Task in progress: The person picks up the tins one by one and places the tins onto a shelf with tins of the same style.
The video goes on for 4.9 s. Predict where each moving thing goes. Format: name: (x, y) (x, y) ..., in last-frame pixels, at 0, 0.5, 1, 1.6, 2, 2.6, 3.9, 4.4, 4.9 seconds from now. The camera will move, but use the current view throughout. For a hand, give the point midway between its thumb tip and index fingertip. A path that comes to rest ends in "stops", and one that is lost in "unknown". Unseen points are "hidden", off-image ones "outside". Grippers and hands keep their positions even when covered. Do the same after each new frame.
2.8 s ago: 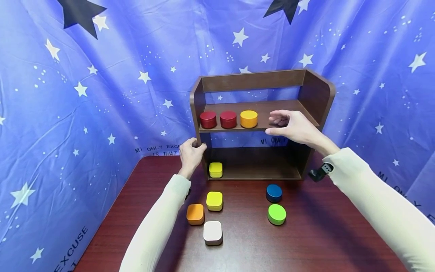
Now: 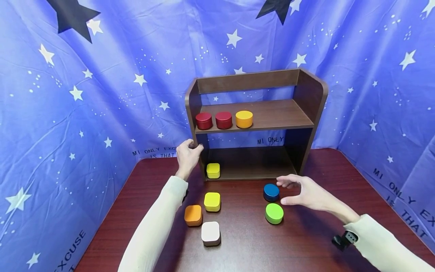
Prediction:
right hand: (283, 192) (284, 201) (283, 210) (281, 214) (278, 214) (276, 214) (276, 213) (276, 212) (277, 208)

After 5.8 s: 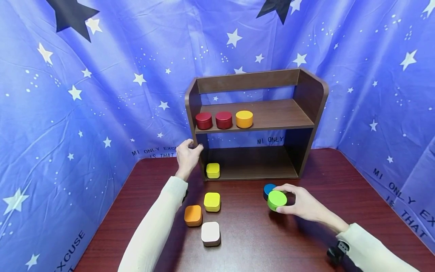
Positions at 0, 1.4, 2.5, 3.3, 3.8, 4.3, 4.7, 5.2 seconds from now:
round lime green tin: (277, 200) (277, 182) (276, 150) (272, 125) (268, 120) stops
right hand: (278, 202) (278, 183) (277, 149) (273, 124) (269, 118) stops

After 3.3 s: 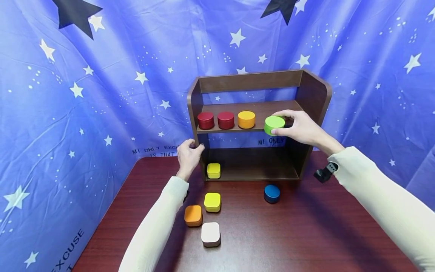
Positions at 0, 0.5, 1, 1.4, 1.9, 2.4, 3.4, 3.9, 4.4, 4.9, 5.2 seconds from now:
round lime green tin: (275, 125) (271, 120) stops
right hand: (275, 125) (272, 119) (270, 118) (270, 118) (271, 118) (281, 119) (292, 135) (290, 149) (284, 164) (281, 175) (280, 181)

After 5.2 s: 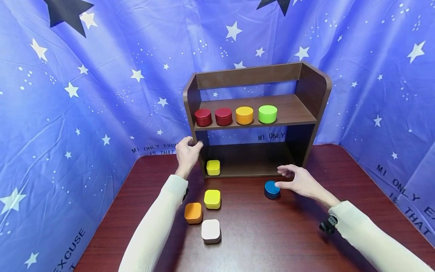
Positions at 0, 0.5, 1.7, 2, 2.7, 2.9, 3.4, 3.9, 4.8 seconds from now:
round dark blue tin: (273, 190) (273, 190) (272, 189) (272, 189) (273, 187) (274, 185) (277, 178) (280, 171) (287, 150)
right hand: (280, 177) (279, 183) (275, 191) (275, 191) (275, 188) (276, 186) (279, 179) (283, 171) (289, 150)

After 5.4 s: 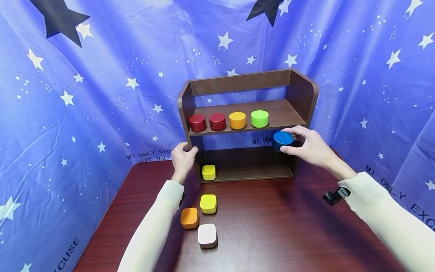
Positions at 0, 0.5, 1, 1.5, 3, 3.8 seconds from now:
round dark blue tin: (283, 141) (284, 132) (285, 125) (284, 120) (282, 117) (282, 117)
right hand: (285, 140) (287, 130) (287, 123) (287, 117) stops

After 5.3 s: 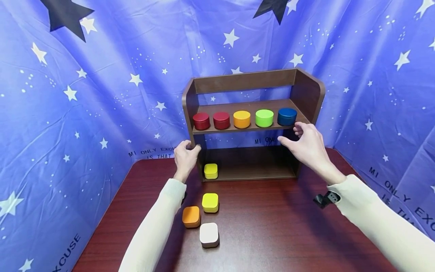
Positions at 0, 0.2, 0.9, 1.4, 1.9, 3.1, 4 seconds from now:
right hand: (291, 131) (287, 136) (271, 150) (263, 158) (252, 166) (233, 181) (224, 191)

